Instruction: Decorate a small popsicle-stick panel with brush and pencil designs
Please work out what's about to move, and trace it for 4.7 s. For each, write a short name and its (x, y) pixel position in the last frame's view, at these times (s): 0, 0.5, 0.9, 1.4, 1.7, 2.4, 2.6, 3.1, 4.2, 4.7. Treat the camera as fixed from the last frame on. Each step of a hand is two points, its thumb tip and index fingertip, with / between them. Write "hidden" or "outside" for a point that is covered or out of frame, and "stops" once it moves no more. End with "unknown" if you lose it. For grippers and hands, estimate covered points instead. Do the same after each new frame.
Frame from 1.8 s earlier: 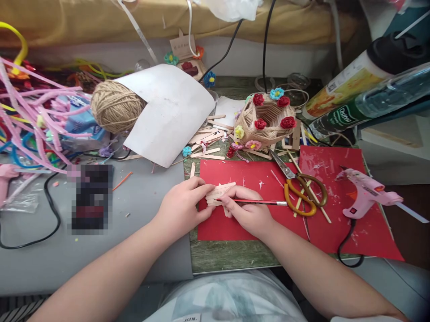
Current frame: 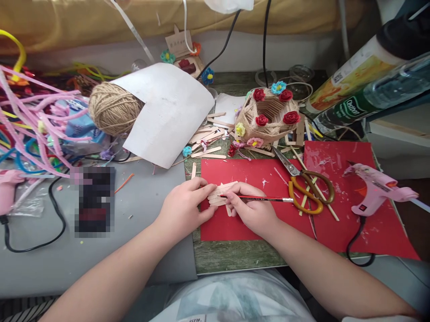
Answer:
small popsicle-stick sign panel: (222, 193) (223, 194) (223, 193) (221, 194) (220, 196) (219, 196) (219, 197) (220, 197) (216, 201) (217, 201)
red pencil: (257, 199) (252, 198) (253, 199) (259, 199) (254, 196) (252, 198) (252, 197) (256, 196) (247, 191) (251, 192)
right hand: (228, 193)/(227, 202) (224, 196)/(225, 205) (224, 195)/(225, 204) (227, 196)/(227, 202) (225, 195)/(229, 205) (223, 196)/(226, 205) (223, 195)/(228, 205) (226, 196)/(230, 204) (218, 193)/(226, 203) (221, 195)/(227, 203)

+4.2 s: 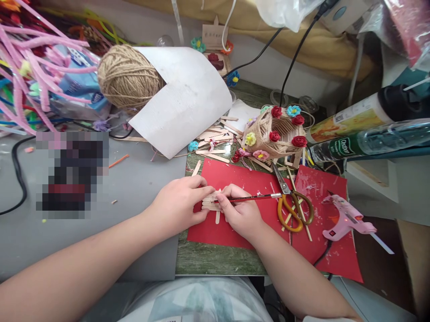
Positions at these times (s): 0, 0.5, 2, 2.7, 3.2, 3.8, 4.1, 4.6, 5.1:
small popsicle-stick sign panel: (212, 202) (213, 202) (224, 202) (222, 201) (223, 202) (223, 200) (225, 201) (216, 198) (214, 198)
red pencil: (247, 199) (251, 200) (297, 175) (300, 173) (296, 170) (303, 170) (282, 222) (229, 221) (229, 220)
left hand: (203, 205)/(214, 197) (206, 205)/(214, 195) (210, 209)/(213, 196) (208, 208)/(212, 195) (209, 208)/(212, 195) (210, 208)/(213, 195) (217, 225)/(223, 214) (216, 264)/(227, 225) (216, 268)/(227, 226)
right hand: (218, 195)/(223, 206) (222, 197)/(224, 207) (310, 163)/(306, 162) (303, 162)/(306, 161) (303, 160)/(301, 156) (317, 165)/(316, 161) (277, 194)/(282, 188) (224, 204)/(214, 205) (220, 203)/(213, 209)

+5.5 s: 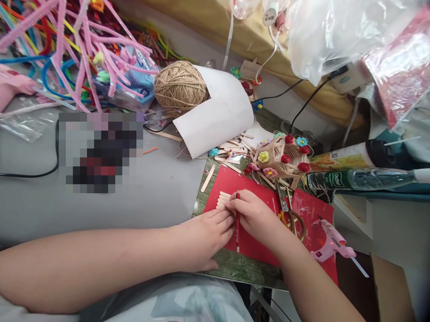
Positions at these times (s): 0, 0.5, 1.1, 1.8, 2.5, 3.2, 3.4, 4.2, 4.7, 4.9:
small popsicle-stick sign panel: (224, 201) (225, 202) (224, 201) (239, 207) (238, 205) (234, 200) stops
red pencil: (238, 223) (238, 221) (239, 222) (255, 227) (255, 252) (268, 217) stops
left hand: (220, 267)/(233, 230) (220, 265)/(233, 229) (221, 263)/(233, 229) (226, 210)/(236, 198) (224, 209)/(230, 200) (224, 206)/(229, 198) stops
right hand: (232, 206)/(227, 214) (233, 205)/(227, 212) (238, 205)/(230, 206) (249, 214)/(253, 202) (241, 232)/(236, 227) (239, 205)/(235, 211) stops

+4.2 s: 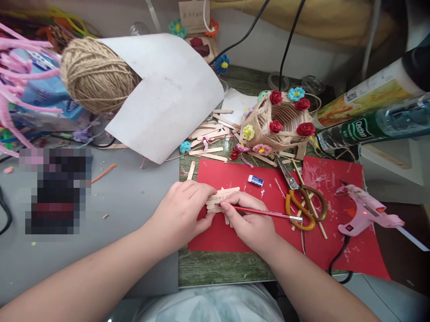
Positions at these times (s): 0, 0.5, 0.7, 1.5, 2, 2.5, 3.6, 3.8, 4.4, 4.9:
small popsicle-stick sign panel: (222, 199) (222, 198) (222, 198) (216, 203) (215, 205) (215, 204) (215, 204) (215, 203) (215, 203) (220, 201)
red pencil: (261, 213) (261, 215) (260, 213) (259, 199) (256, 199) (257, 197) (257, 207) (257, 206) (258, 205) (279, 220)
right hand: (223, 204)/(222, 212) (224, 204)/(222, 211) (223, 204)/(222, 212) (224, 197)/(227, 207) (222, 198)/(226, 206) (222, 198)/(227, 207) (222, 202)/(226, 212) (221, 203)/(225, 213) (224, 199)/(229, 211) (237, 205)/(234, 205)

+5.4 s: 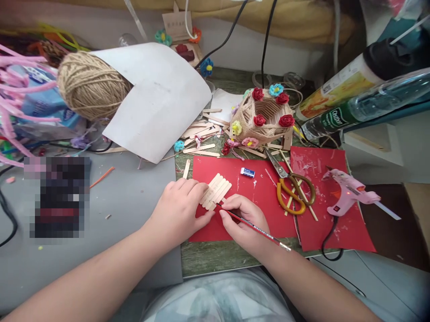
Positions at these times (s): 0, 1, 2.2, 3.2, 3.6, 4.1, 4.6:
red pencil: (256, 228) (254, 222) (251, 194) (262, 195) (234, 214) (234, 213) (229, 211)
small blue and white eraser: (247, 173) (247, 173) (247, 173) (245, 177) (214, 200) stops
left hand: (210, 207)/(206, 193) (211, 207)/(203, 196) (202, 204)/(208, 190) (222, 239)/(230, 218) (222, 260)/(231, 217) stops
right hand: (222, 212)/(225, 212) (224, 207)/(226, 209) (221, 195)/(223, 201) (246, 182)/(245, 180) (219, 200)/(210, 203) (215, 198)/(207, 201) (214, 197)/(209, 202)

